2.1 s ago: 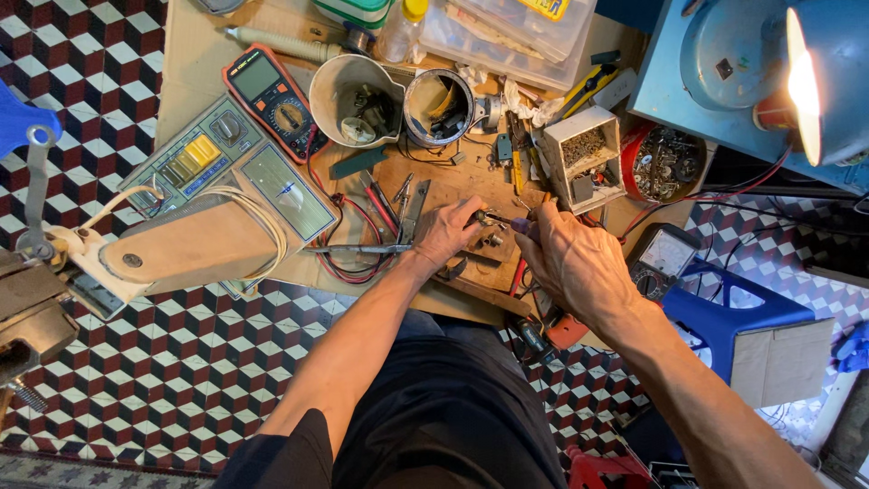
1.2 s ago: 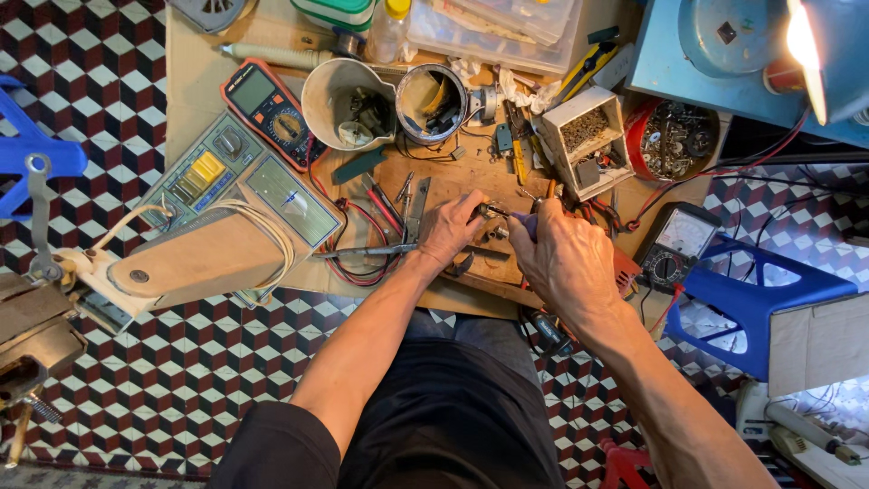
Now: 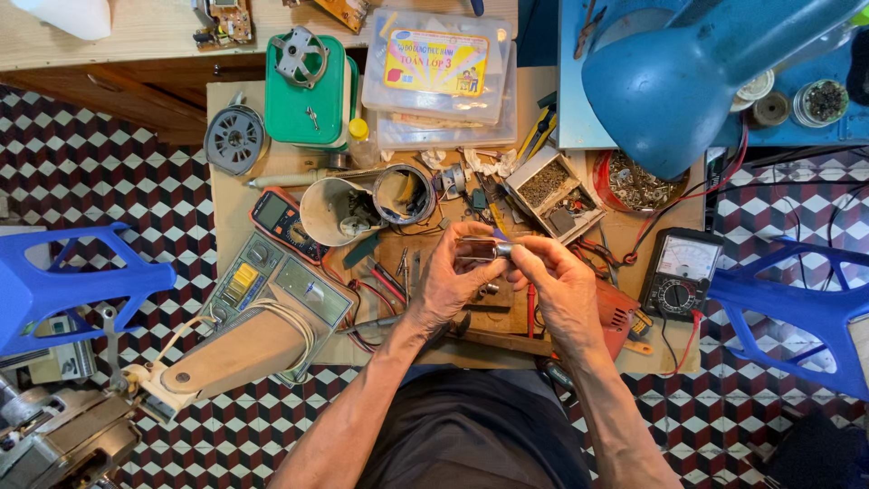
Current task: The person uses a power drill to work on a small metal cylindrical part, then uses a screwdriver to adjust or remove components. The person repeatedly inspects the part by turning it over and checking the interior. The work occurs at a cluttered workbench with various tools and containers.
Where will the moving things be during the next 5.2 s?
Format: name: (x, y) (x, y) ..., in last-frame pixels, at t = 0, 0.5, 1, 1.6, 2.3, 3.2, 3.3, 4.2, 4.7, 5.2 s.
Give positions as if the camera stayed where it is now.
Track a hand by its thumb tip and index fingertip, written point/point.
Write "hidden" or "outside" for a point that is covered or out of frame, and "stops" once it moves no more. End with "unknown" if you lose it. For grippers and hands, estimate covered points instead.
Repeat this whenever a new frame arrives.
small metal cylindrical part: (489, 250) (491, 242) (485, 225) (481, 224) (474, 230) (470, 234) (470, 234) (481, 232) (493, 263) (495, 276)
left hand: (502, 266)/(490, 232) (468, 227)/(495, 233) (460, 210)/(480, 213) (457, 221)/(476, 221) (453, 228)/(483, 234) (451, 227)/(485, 234) (451, 227)/(485, 234) (481, 241)/(475, 224) (502, 271)/(501, 244) (505, 280)/(507, 254)
right hand: (520, 253)/(511, 242) (490, 257)/(504, 232) (485, 233)/(494, 213) (480, 228)/(483, 216) (475, 235)/(476, 226) (472, 237)/(473, 230) (472, 238)/(473, 230) (500, 246)/(497, 227) (518, 231)/(495, 268) (518, 244)/(498, 284)

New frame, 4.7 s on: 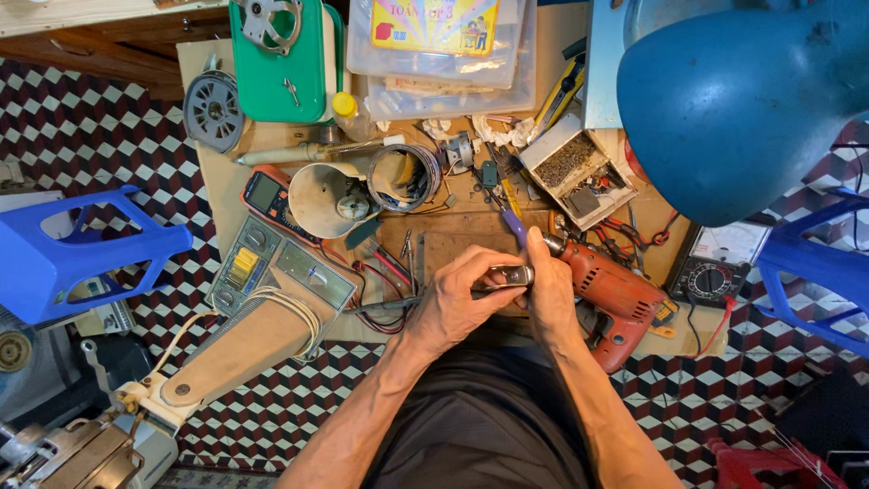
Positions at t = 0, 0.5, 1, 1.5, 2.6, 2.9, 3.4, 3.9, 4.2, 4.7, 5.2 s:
small metal cylindrical part: (506, 277) (508, 292) (501, 295) (498, 314) (508, 323) (506, 320) (491, 313) (490, 315) (490, 325) (491, 317) (482, 299)
left hand: (515, 294)/(516, 262) (518, 307)/(521, 279) (511, 313)/(510, 283) (511, 335)/(507, 307) (506, 336)/(507, 317) (498, 348)/(502, 313) (496, 337)/(478, 286) (491, 341)/(479, 288) (487, 357)/(491, 305) (501, 345)/(495, 313) (459, 288)/(482, 285)
right hand: (539, 235)/(511, 274) (538, 247)/(514, 292) (527, 252)/(509, 291) (528, 266)/(514, 309) (535, 279)/(520, 309) (527, 277)/(518, 311) (526, 273)/(512, 303) (524, 270)/(519, 311) (514, 276)/(508, 317) (527, 269)/(513, 307) (512, 278)/(492, 327)

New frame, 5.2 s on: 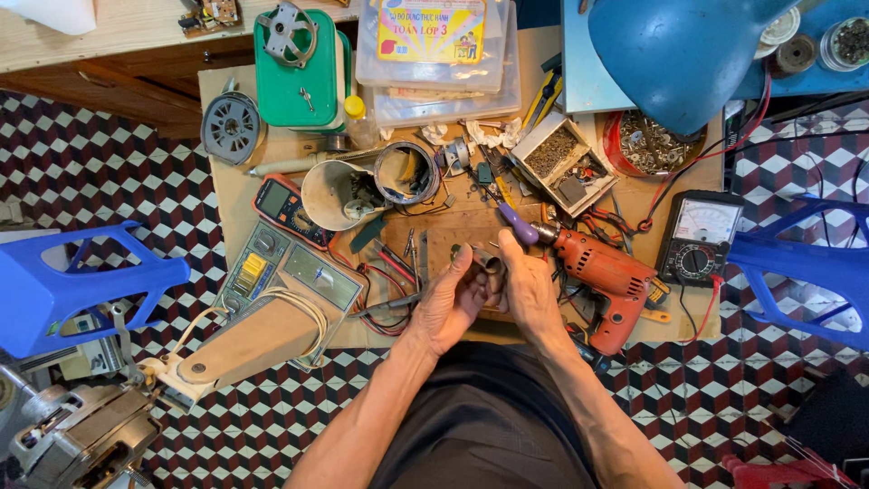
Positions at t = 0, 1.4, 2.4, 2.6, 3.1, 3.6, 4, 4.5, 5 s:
small metal cylindrical part: (483, 261) (499, 223) (495, 223) (500, 231) (500, 246) (500, 248) (508, 254) (501, 245) (495, 256)
left hand: (462, 250)/(481, 254) (480, 216)/(486, 214) (486, 213)/(496, 218) (487, 230)/(500, 220) (513, 262)/(510, 232) (517, 259)/(507, 232) (510, 264)/(515, 225) (515, 259)/(508, 228) (511, 273)/(507, 240)
right hand: (509, 236)/(494, 287) (514, 229)/(513, 225) (523, 228)/(508, 247) (519, 252)/(509, 245) (522, 263)/(520, 232) (515, 257)/(514, 227) (513, 260)/(509, 230) (518, 259)/(516, 229) (516, 271)/(505, 243)

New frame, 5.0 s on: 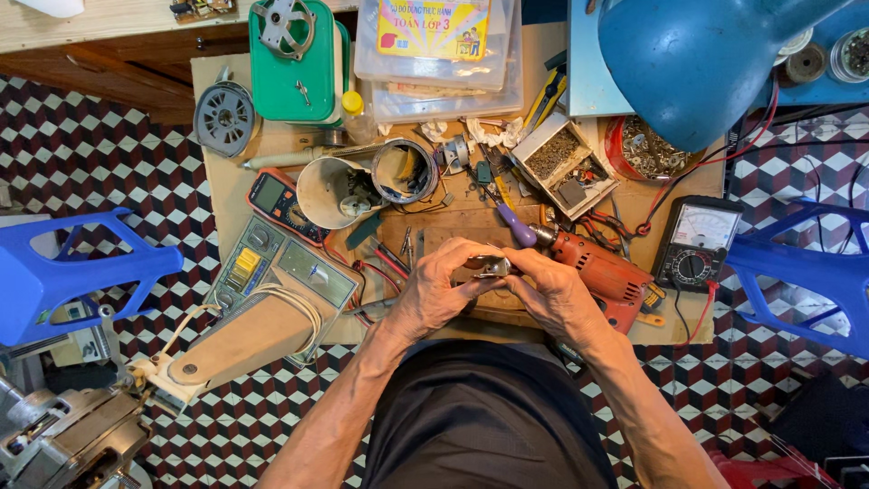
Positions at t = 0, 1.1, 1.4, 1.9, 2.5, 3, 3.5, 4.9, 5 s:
small metal cylindrical part: (487, 266) (490, 252) (493, 253) (496, 257) (501, 262) (492, 264) (494, 266) (505, 277) (505, 278)
left hand: (503, 286)/(499, 252) (478, 243)/(486, 239) (481, 242)/(486, 227) (491, 245)/(497, 239) (499, 257)/(506, 240) (503, 281)/(500, 249) (508, 284)/(508, 253) (514, 291)/(507, 242) (512, 292)/(505, 244)

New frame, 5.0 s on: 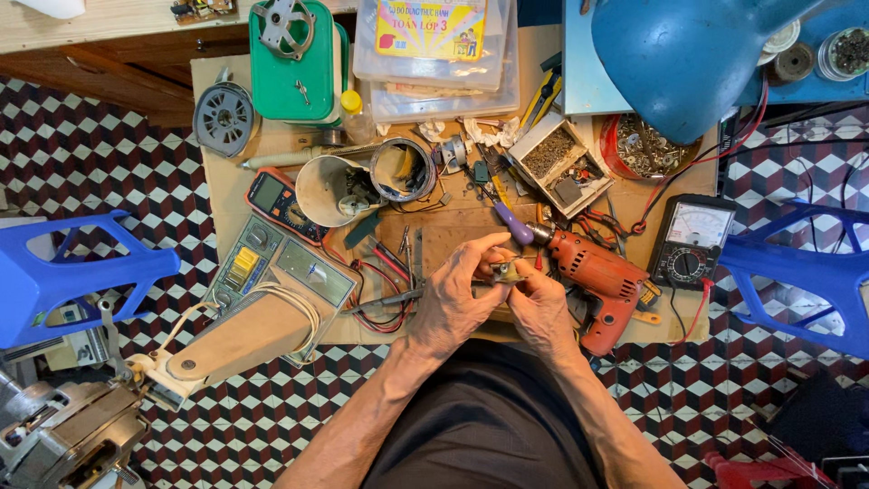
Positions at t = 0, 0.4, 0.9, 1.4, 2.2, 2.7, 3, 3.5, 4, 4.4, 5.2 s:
small metal cylindrical part: (502, 270) (494, 275) (479, 272) (478, 262) (474, 255) (504, 215) (505, 203) (507, 194) (499, 197) (503, 194) (508, 189)
left hand: (509, 283)/(502, 234) (503, 292)/(499, 257) (487, 285)/(478, 260) (455, 259)/(480, 258) (460, 249)/(484, 257) (490, 208)/(504, 216) (492, 193)/(498, 206) (494, 184)/(501, 202) (483, 196)/(495, 205) (486, 197)/(499, 202) (493, 193)/(506, 197)
right hand: (503, 281)/(496, 253) (503, 284)/(501, 248) (495, 283)/(500, 247) (473, 281)/(484, 253) (472, 270)/(480, 243) (503, 222)/(510, 208) (510, 210)/(510, 197) (510, 201)/(509, 194) (507, 201)/(518, 182) (511, 188)/(516, 176) (510, 194)/(520, 178)

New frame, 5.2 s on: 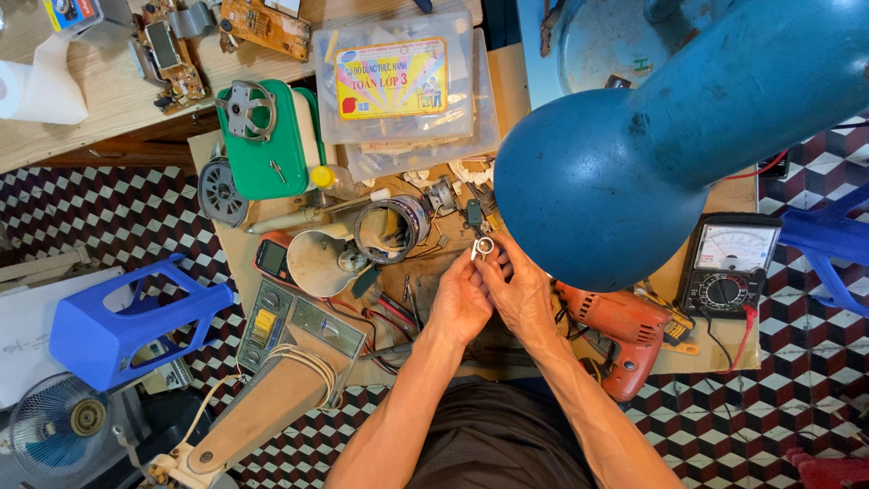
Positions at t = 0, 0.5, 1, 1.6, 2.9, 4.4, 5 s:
small metal cylindrical part: (483, 246) (485, 248) (485, 270) (442, 312) (358, 328) (455, 289) (457, 286)
metal slip-joint pliers: hidden hidden hidden (475, 363) (442, 357) (377, 310) (377, 310)
wooden-handled hammer: hidden hidden hidden (481, 390) (481, 390) (468, 335) (464, 330)
left hand: (469, 249)/(489, 245) (467, 254)/(487, 252) (466, 269)/(485, 268) (430, 328)/(438, 310) (363, 343)/(359, 317) (459, 301)/(453, 279) (460, 298)/(457, 274)
right hand: (478, 262)/(492, 237) (485, 266)/(497, 239) (499, 270)/(498, 264) (484, 324)/(484, 308) (444, 359)/(444, 360) (475, 342)/(488, 309) (471, 342)/(482, 309)

